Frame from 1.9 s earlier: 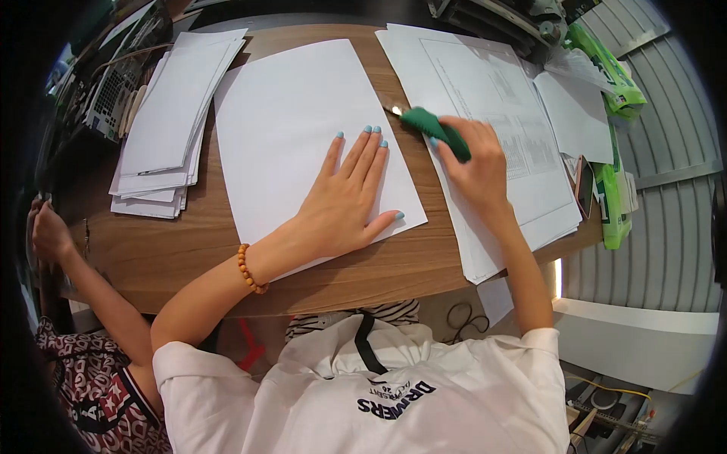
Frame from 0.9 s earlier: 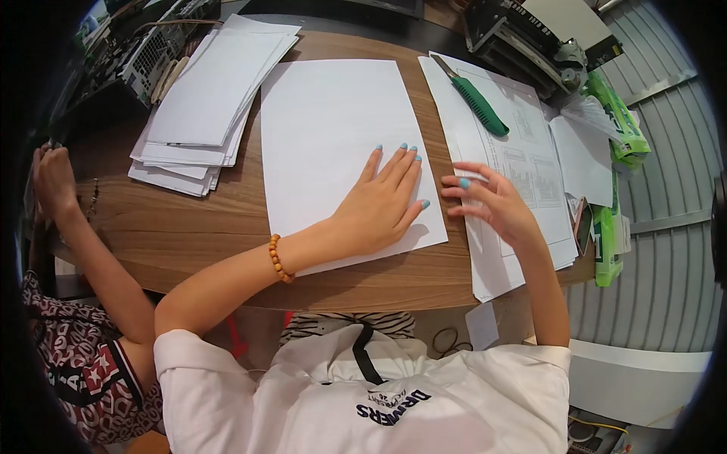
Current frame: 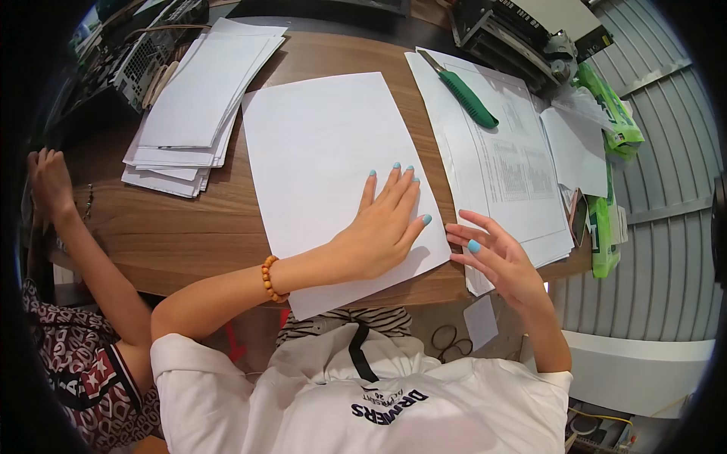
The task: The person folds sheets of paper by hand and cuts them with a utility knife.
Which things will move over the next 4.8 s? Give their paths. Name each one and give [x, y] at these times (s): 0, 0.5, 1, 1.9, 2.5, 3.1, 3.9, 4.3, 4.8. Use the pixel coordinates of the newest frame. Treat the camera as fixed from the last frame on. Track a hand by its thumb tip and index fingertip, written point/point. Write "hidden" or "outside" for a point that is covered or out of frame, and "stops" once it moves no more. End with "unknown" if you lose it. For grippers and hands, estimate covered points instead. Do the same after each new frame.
blank white paper: [337, 182] [341, 183] [342, 181] [352, 183] [363, 214] [364, 222] [364, 222] [364, 228] [359, 222]
left hand: [422, 222]/[412, 184] [413, 231]/[415, 190] [411, 236]/[416, 195] [413, 221]/[440, 188] [360, 298]/[438, 232] [362, 289]/[399, 265] [363, 286]/[392, 271] [366, 295]/[394, 278] [366, 293]/[393, 277]
right hand: [470, 246]/[458, 216] [463, 193]/[446, 187] [381, 99]/[394, 71] [436, 123]/[429, 110] [434, 242]/[432, 239] [422, 284]/[412, 274] [424, 295]/[411, 285] [447, 296]/[426, 275] [377, 126]/[351, 112]

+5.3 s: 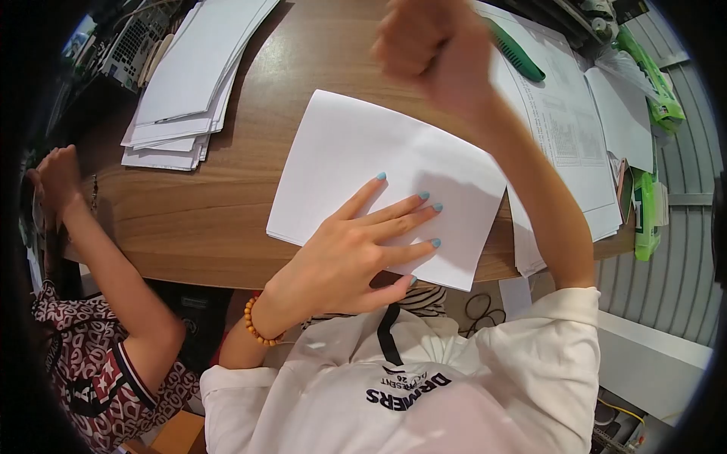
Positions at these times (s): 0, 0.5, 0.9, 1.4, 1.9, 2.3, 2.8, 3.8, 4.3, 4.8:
green utility knife: [510, 49] [510, 49] [510, 49] [510, 49] [503, 41] [537, 149] [488, 203] [476, 169] [448, 88] [405, 20]
blank white paper: [389, 185] [386, 190] [394, 187] [388, 191] [314, 91] [319, 93] [320, 93] [325, 97] [328, 96] [331, 94]
left hand: [400, 272]/[430, 253] [400, 276]/[436, 254] [407, 281]/[441, 253] [404, 278]/[438, 253] [376, 78]/[374, 29] [371, 45]/outside [376, 64]/[338, 20] [390, 143]/[348, 46] stops
right hand: outside/[446, 48] [246, 16]/[313, 36] [412, 64]/[460, 104] [559, 100]/[559, 147] [506, 69]/[521, 40] [556, 195]/[562, 156] [519, 248]/[523, 214] [503, 209]/[510, 174] [480, 120]/[475, 87] [426, 41]/[424, 17]

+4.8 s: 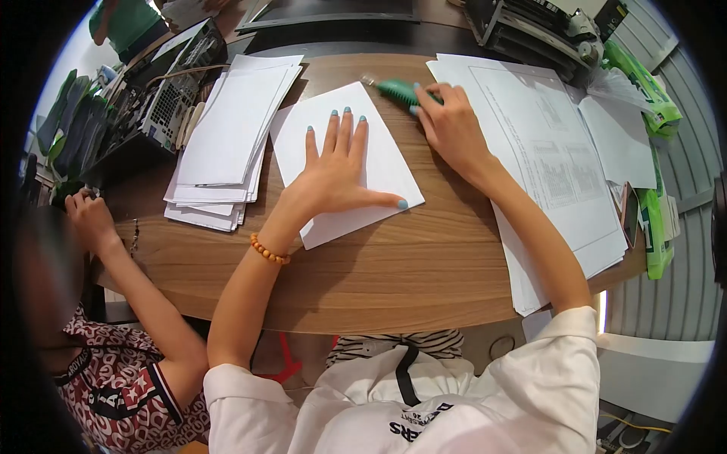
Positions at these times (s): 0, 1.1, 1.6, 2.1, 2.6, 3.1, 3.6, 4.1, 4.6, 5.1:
green utility knife: [401, 93] [480, 99] [480, 99] [480, 99] [480, 99] [455, 104] [367, 97] stops
blank white paper: [346, 162] [350, 164] [240, 124] stops
large white sheet with printed tables: [537, 167] [537, 167] [537, 167] [537, 167] [537, 167] [556, 180] [548, 219] [554, 208] [525, 171] [545, 179]
left hand: [396, 207]/[354, 122] [394, 167]/[360, 122] [458, 250]/[474, 238] [445, 232]/[465, 207] [399, 145]/[410, 121] [462, 138]/[475, 113] [392, 119]/[393, 83] [529, 314]/[517, 245] [468, 152]/[453, 152] [514, 236]/[537, 206]
right hand: [419, 112]/[416, 89] [399, 182]/[395, 190] outside [180, 217]/[174, 172] [553, 247]/[575, 208] [532, 317]/[544, 283] [537, 343]/[537, 338] [606, 279]/[615, 277] [532, 265]/[548, 229] [531, 251]/[546, 216]

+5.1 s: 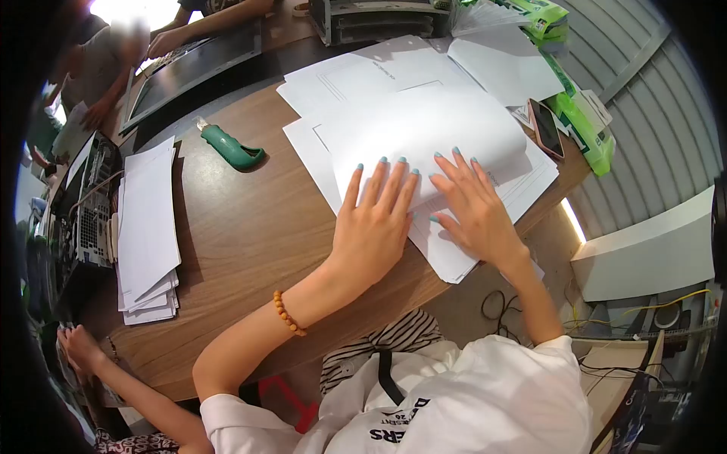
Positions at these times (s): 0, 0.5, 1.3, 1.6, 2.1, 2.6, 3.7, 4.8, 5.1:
green utility knife: [228, 146] [228, 146] [228, 146] [228, 146] [228, 146] [228, 146] [220, 144] [465, 252] [456, 261]
large white sheet with printed tables: [420, 142] [397, 142] [388, 149] [390, 140] [390, 131] [394, 129] [375, 221] [272, 231] [273, 239]
left hand: [405, 213]/[413, 174] [395, 212]/[407, 174] [401, 218]/[406, 178] [412, 230]/[419, 184] [427, 259]/[411, 184] [421, 239]/[407, 183] [400, 287]/[407, 236] [353, 236]/[323, 179] [350, 265]/[329, 208]
right hand: [435, 217]/[431, 177] [460, 168]/[435, 148] [457, 170]/[435, 152] [459, 177]/[433, 150] [430, 194]/[410, 139] [498, 131]/[501, 102] [225, 162]/[242, 127] [489, 269]/[494, 244] [479, 275]/[483, 250]

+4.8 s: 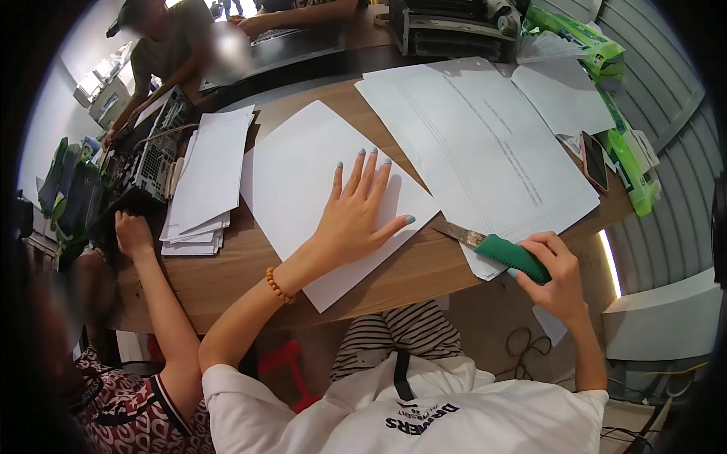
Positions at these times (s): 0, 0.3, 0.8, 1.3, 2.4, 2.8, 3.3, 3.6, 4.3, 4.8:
green utility knife: [500, 252] [489, 257] [478, 290] [458, 245] [386, 136] [414, 81] [446, 102] stops
large white sheet with printed tables: [329, 199] [329, 206] [325, 216] [322, 215] [320, 215] [321, 215] [321, 214] [323, 213] [328, 211] [329, 209]
left hand: [402, 218]/[385, 162] [393, 243]/[385, 188] [398, 256]/[356, 193] stops
right hand: [519, 273]/[527, 248] [509, 276]/[516, 251] [488, 311]/[497, 281] [476, 263]/[476, 230] [402, 147]/[401, 125] [424, 95]/[432, 81] [355, 121]/[351, 127] [331, 97]/[332, 101] [324, 110]/[326, 101] [344, 124]/[341, 120]

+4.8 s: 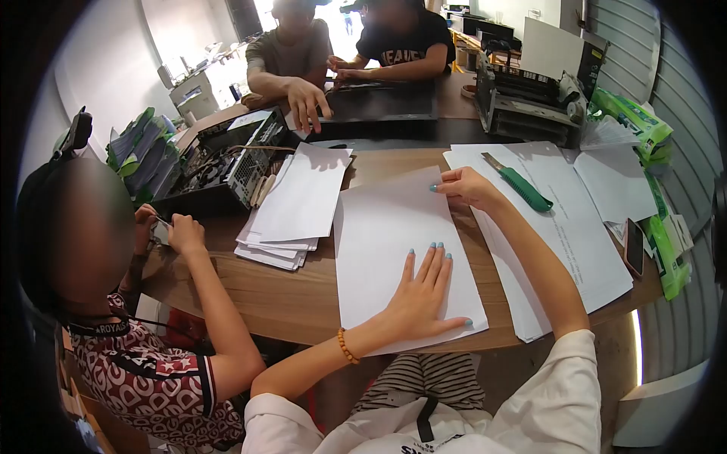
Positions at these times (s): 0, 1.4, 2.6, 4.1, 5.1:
large white sheet with printed tables: [404, 259] [427, 245] [413, 254] [404, 269] [398, 268]
right hand: [434, 189]/[430, 184] [490, 196]/[487, 191] [482, 239]/[472, 223] [456, 311]/[441, 302] [420, 271]/[409, 246]

